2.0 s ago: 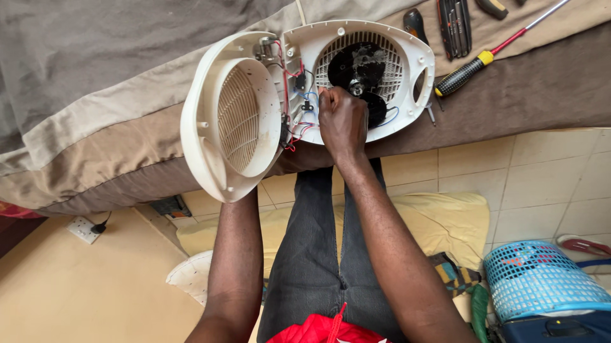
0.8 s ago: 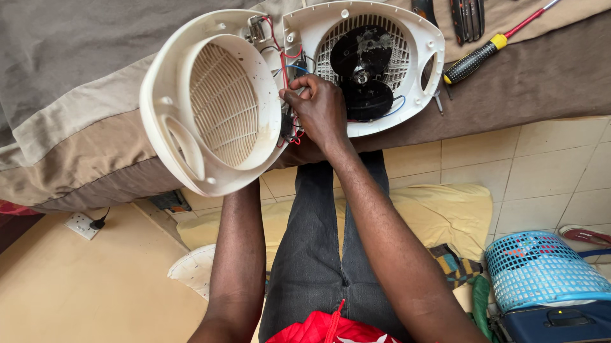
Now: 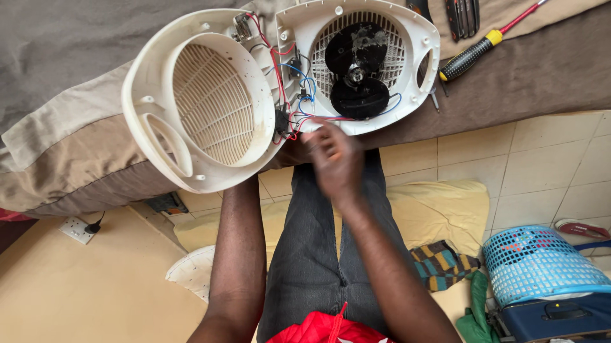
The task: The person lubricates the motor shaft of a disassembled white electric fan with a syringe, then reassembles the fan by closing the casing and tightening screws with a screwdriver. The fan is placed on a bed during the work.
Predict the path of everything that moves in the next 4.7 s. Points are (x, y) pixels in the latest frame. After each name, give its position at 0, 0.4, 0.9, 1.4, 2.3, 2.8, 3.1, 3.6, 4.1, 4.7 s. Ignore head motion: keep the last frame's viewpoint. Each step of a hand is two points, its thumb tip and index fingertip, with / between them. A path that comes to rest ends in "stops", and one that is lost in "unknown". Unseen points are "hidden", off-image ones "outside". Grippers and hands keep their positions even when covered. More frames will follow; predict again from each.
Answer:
white electric fan: (284, 88) (282, 87) (290, 89) (298, 87) (315, 85) (300, 84) (317, 84) (327, 82) (333, 77) (374, 65)
right hand: (309, 136)/(310, 123) (296, 134)/(301, 124) (289, 145)/(299, 126) (301, 135)/(302, 124) (309, 125)/(317, 109) (307, 119)/(314, 116) (313, 117)/(316, 116) (318, 112)/(327, 98) (319, 117)/(325, 99) (439, 103)/(454, 86)

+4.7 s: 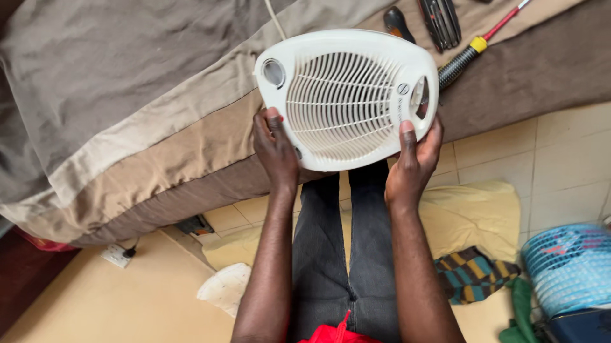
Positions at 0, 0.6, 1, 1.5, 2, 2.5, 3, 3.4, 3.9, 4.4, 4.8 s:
white electric fan: (346, 100) (348, 87) (344, 85) (344, 87) (339, 86) (297, 106) (282, 116) (272, 114) (281, 111) (288, 146) (291, 142)
left hand: (273, 114)/(276, 117) (303, 123)/(279, 110) (298, 122)/(278, 113) (303, 125)/(283, 119) (291, 123)/(278, 110) (281, 147)/(279, 131) (256, 122)/(241, 121) (263, 121)/(249, 120) (267, 117)/(252, 118) (276, 146)/(250, 137) (274, 142)/(250, 131)
right hand: (406, 130)/(422, 111) (402, 116)/(424, 94) (404, 110)/(422, 88) (397, 85)/(429, 71) (397, 73)/(423, 55) (271, 80)/(294, 40) (291, 69)/(291, 46) (262, 63)/(263, 43) (265, 61)/(273, 38) (294, 108)/(311, 83) (294, 104)/(321, 88)

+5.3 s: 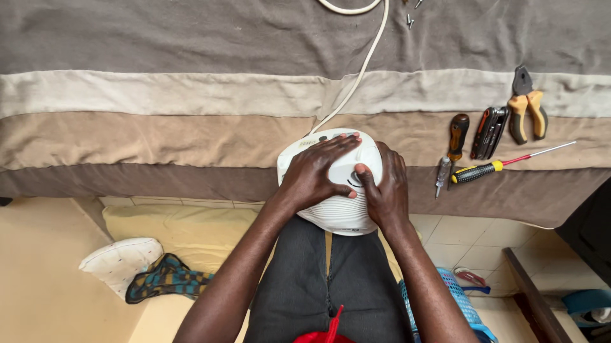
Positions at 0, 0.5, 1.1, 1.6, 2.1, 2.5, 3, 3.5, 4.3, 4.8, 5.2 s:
white electric fan: (336, 183) (338, 185) (348, 194) (366, 183) (346, 184) (374, 182) (410, 138) (401, 137) (389, 157) (382, 153) (367, 149)
left hand: (356, 202)/(361, 141) (335, 182)/(302, 135) (323, 199)/(297, 170) (342, 233)/(296, 174) (298, 212)/(290, 197) (280, 150)/(293, 123) (369, 163)/(347, 121) (353, 153)/(339, 118) (348, 148)/(334, 121) (421, 95)/(415, 84) (122, 42)/(136, 58)
right hand: (359, 166)/(376, 145) (365, 167)/(381, 143) (404, 195)/(397, 178) (452, 179)/(423, 158) (434, 199)/(402, 174) (370, 260)/(418, 238) (387, 221)/(391, 219) (416, 182)/(426, 168) (457, 146)/(451, 137) (441, 132)/(444, 129) (429, 148)/(424, 144)

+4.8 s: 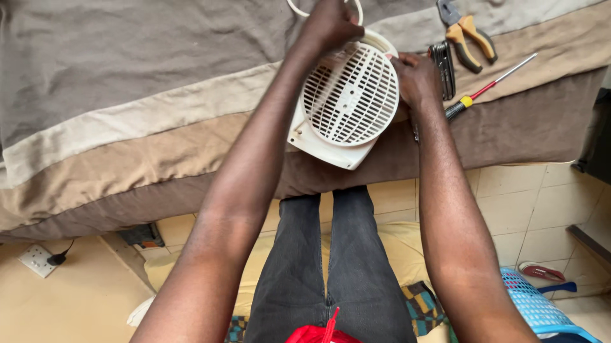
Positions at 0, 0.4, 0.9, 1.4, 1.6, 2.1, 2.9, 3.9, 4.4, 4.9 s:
white electric fan: (344, 98) (328, 97) (332, 96) (343, 100) (336, 99) (335, 99) (332, 103) (320, 106) (312, 105) (305, 106)
black and yellow screwdriver with red shaft: (471, 98) (471, 98) (471, 98) (471, 98) (471, 98) (471, 98) (471, 98) (493, 99) (317, 77) (266, 58)
left hand: (352, 28)/(346, 23) (107, 54)/(119, 65) (291, 111)/(278, 107) (298, 100)/(274, 80) (295, 100)/(270, 85) (293, 95)/(271, 83) (286, 93)/(274, 72) (298, 77)/(279, 60) (295, 78)/(278, 63) (294, 79)/(277, 64)
right hand: (387, 59)/(396, 60) (388, 82)/(387, 84) (392, 95)/(393, 89) (396, 123)/(408, 108) (398, 110)/(402, 99) (399, 104)/(403, 96) (394, 117)/(396, 128) (487, 124)/(512, 115) (331, 91)/(337, 68) (281, 78)/(274, 53)

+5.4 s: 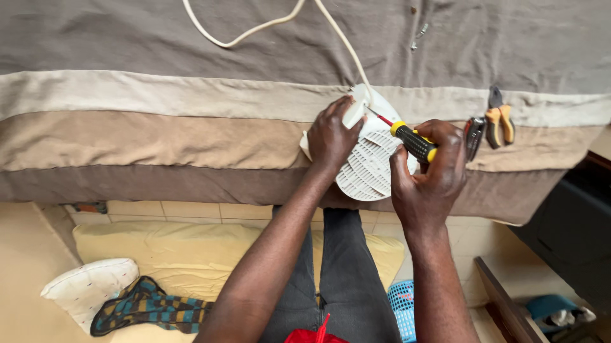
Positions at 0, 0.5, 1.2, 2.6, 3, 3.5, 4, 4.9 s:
white electric fan: (361, 145) (360, 145) (368, 148) (370, 150) (369, 145) (366, 145) (378, 153) (362, 168)
black and yellow screwdriver with red shaft: (401, 131) (391, 119) (460, 149) (436, 160) (424, 155) (426, 161) (426, 165) (412, 207)
left hand: (363, 119)/(350, 98) (361, 119)/(347, 97) (360, 120)/(346, 101) (365, 133)/(352, 87) (364, 116)/(354, 83) (361, 124)/(349, 82) (374, 143)/(354, 89) (376, 182)/(332, 132)
right hand: (403, 144)/(422, 132) (388, 123)/(407, 116) (474, 160)/(490, 163) (440, 171)/(457, 170) (429, 169)/(448, 167) (440, 178)/(456, 176) (426, 186)/(449, 176) (417, 221)/(430, 211)

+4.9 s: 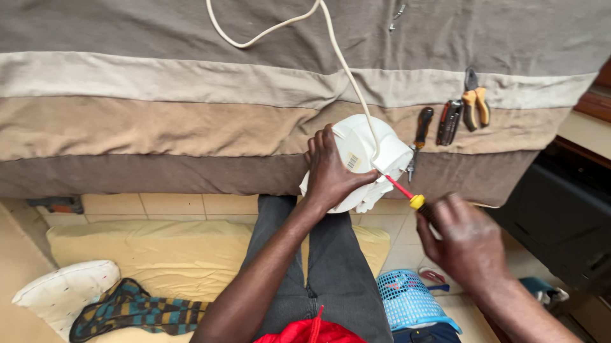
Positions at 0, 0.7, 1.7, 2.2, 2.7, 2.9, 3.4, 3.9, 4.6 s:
white electric fan: (361, 162) (371, 166) (362, 155) (350, 148) (349, 146) (356, 143) (348, 142) stops
black and yellow screwdriver with red shaft: (417, 202) (426, 211) (405, 189) (372, 162) (364, 131) (361, 133) (343, 131) (337, 129) (376, 119)
left hand: (376, 176)/(330, 124) (372, 182)/(336, 133) (355, 154)/(322, 116) (338, 133)/(317, 105) (330, 122)/(315, 99) (334, 144)/(308, 113) (335, 146)/(307, 113) (335, 145)/(306, 112) (361, 150)/(334, 94)
right hand: (421, 216)/(433, 205) (431, 221)/(436, 213) (420, 218)/(415, 194) (376, 181)/(380, 160) (370, 164)/(377, 136) (376, 170)/(363, 141) (333, 147)/(359, 125) (332, 146)/(353, 131) (376, 135)/(391, 114)

